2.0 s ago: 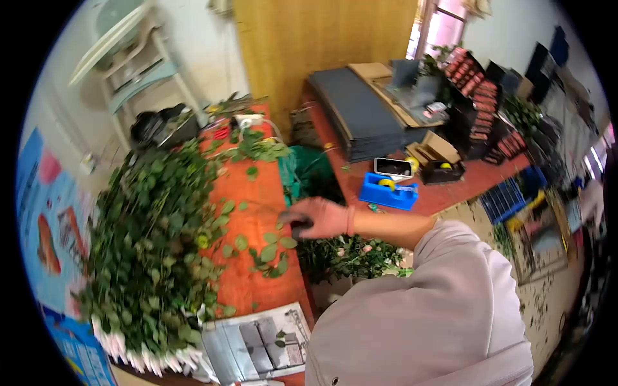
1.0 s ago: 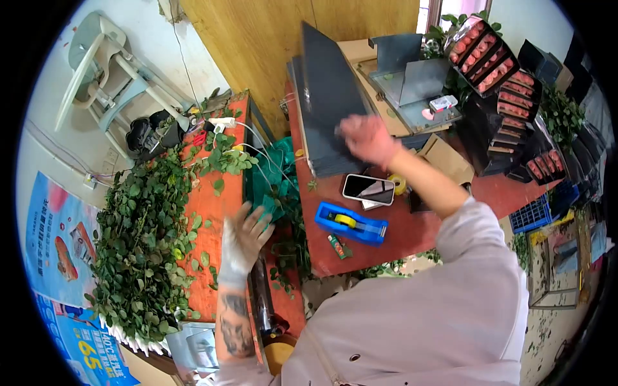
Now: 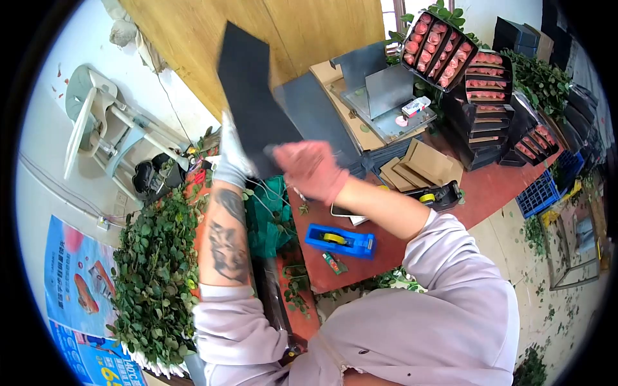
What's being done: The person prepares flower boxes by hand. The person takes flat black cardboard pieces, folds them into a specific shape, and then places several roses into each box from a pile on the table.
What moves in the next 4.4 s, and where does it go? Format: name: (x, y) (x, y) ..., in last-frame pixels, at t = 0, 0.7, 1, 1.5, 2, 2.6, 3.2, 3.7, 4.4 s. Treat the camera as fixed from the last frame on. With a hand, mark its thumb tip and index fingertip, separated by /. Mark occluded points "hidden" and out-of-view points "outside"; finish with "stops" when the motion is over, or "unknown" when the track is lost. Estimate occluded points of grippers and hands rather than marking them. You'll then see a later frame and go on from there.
black corrugated cardboard sheet: (255, 106) (256, 335) (190, 359) outside (199, 375) (221, 364) outside (208, 382) (213, 373)
small brown cardboard piece: hidden hidden hidden hidden hidden outside (187, 381) (198, 372) (243, 358)
left hand: (225, 112)/(257, 117) outside/(218, 377) outside (202, 380)/(203, 374) (217, 383)/(221, 373) outside outside outside outside
right hand: (292, 167)/(279, 151) (241, 210)/(217, 178) (143, 241)/(131, 230) (126, 370)/(121, 371) (213, 371)/(214, 375) (228, 365)/(228, 369) outside/(151, 385) (174, 382)/(170, 378) (211, 371)/(215, 371)

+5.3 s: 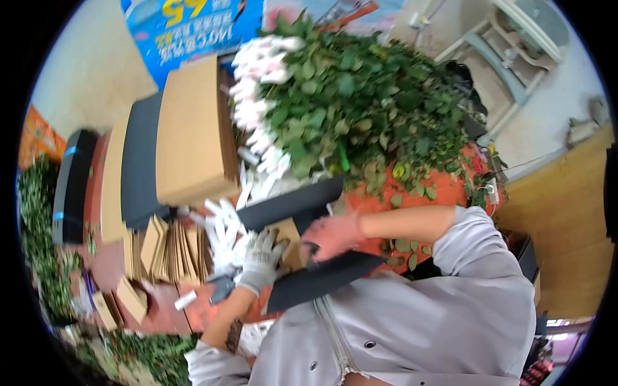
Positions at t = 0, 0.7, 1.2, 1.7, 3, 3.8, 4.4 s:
black corrugated cardboard sheet: (309, 241) (310, 264) stops
small brown cardboard piece: (288, 244) (273, 241) stops
bunch of pink roses: hidden (339, 37) (443, 45) (590, 103) (327, 227) (331, 233) (331, 232)
white mesh bud sleeve: hidden hidden hidden hidden (276, 257) (237, 251) hidden
left hand: (286, 269)/(285, 241) (323, 179)/(319, 169) (433, 48)/(422, 26) (242, 269)/(250, 245) (275, 264)/(268, 253) (245, 268)/(241, 259) (254, 265)/(249, 259)
right hand: (316, 249)/(312, 242) (344, 45)/(349, 19) (434, 44)/(438, 27) unknown

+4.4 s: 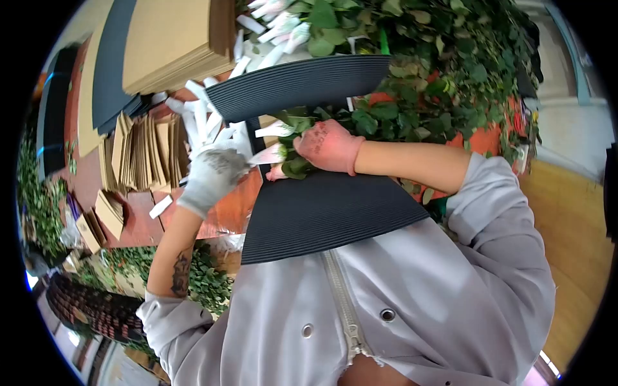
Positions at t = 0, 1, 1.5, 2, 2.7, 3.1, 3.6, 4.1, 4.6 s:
bunch of pink roses: (352, 135) (357, 131) (359, 135) (356, 132) (355, 136) (349, 137) (351, 142) (350, 151) (369, 151)
pink rose with leafy stem: hidden hidden hidden hidden hidden hidden (326, 124) (358, 102) (360, 114)
white mesh bud sleeve: (274, 130) (273, 137) (209, 137) hidden hidden hidden hidden hidden hidden
left hand: (242, 167)/(236, 158) (272, 151)/(264, 142) (212, 149)/(210, 139) (280, 163)/(280, 133) (282, 158)/(281, 136) (283, 143)/(283, 125) (282, 165)/(287, 148) (284, 162)/(286, 146) (332, 142)/(326, 115)
right hand: (311, 148)/(312, 143) (304, 140)/(299, 125) (305, 138)/(299, 127) (356, 123)/(352, 107) (339, 130)/(333, 109) (343, 123)/(334, 112) (351, 121)/(339, 106) (388, 120)/(381, 96) (396, 126)/(386, 107)

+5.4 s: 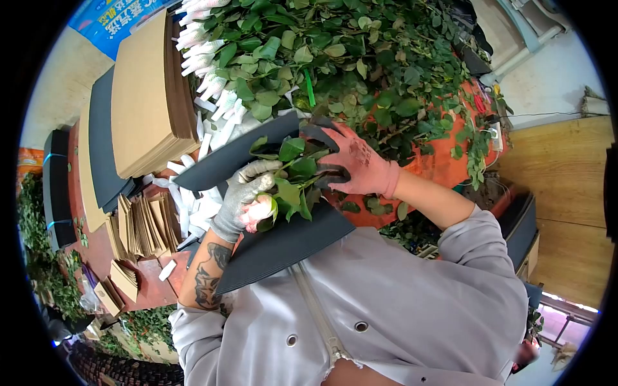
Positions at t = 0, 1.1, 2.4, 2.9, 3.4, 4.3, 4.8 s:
bunch of pink roses: (314, 179) (332, 184) (345, 174) (341, 169) (338, 174) (305, 183) (301, 185)
pink rose with leafy stem: (295, 183) (325, 198) (332, 180) (333, 173) (331, 184) (277, 172) (271, 177)
leafy side shoot: (314, 145) (338, 120) (544, 100) (569, 123) (436, 230) hidden hidden
left hand: (270, 177)/(277, 166) (311, 214)/(322, 200) (285, 202)/(288, 196) (288, 199)/(289, 194) (304, 186)/(306, 185) (255, 215)/(253, 205) (253, 227)/(257, 216)
right hand: (328, 185)/(317, 159) (362, 137)/(355, 105) (560, 101)/(555, 101) (590, 137)/(591, 133) (462, 237)/(459, 224) (295, 170)/(279, 165) (278, 180)/(261, 175)

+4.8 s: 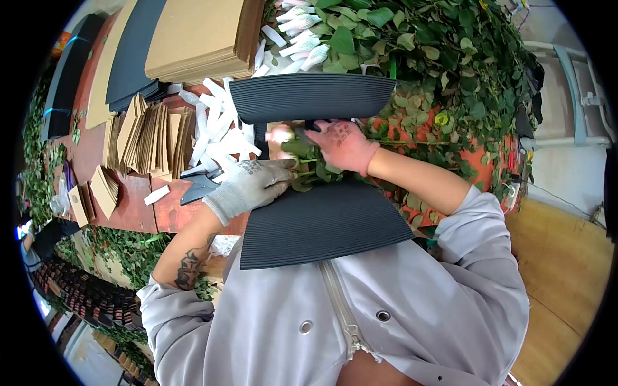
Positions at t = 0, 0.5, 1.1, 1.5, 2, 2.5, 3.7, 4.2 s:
bunch of pink roses: (338, 159) (336, 163) (337, 163) (344, 158) (356, 163) (353, 158) (361, 157) (361, 157)
left hand: (284, 184)/(290, 173) (270, 178)/(288, 167) (283, 163)/(289, 151) (250, 154)/(255, 148) (294, 177)/(290, 154) (290, 178)/(284, 160) unknown
right hand: (324, 145)/(308, 132) (327, 152)/(310, 144) (322, 170)/(319, 155) (313, 171)/(311, 156) (330, 186)/(319, 169) outside unknown

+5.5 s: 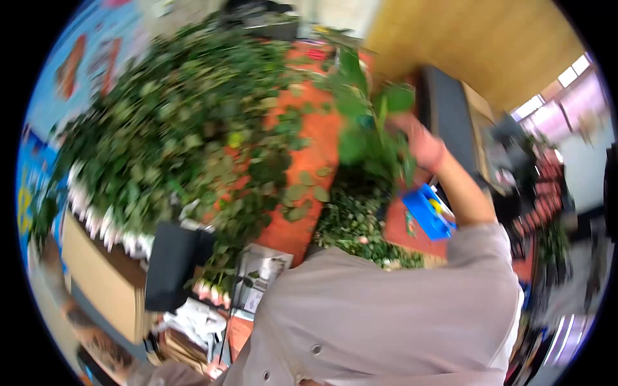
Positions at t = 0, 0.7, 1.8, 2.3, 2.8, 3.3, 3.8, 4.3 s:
single pink rose: (48, 203) (50, 200) (48, 246) hidden hidden (205, 275) (211, 267) hidden
white mesh bud sleeve: hidden (56, 234) (58, 269) (156, 336) (156, 326) (156, 326) (156, 326) hidden
right hand: (396, 154)/(384, 122) (79, 210)/(56, 187) (53, 248)/(43, 256) unknown

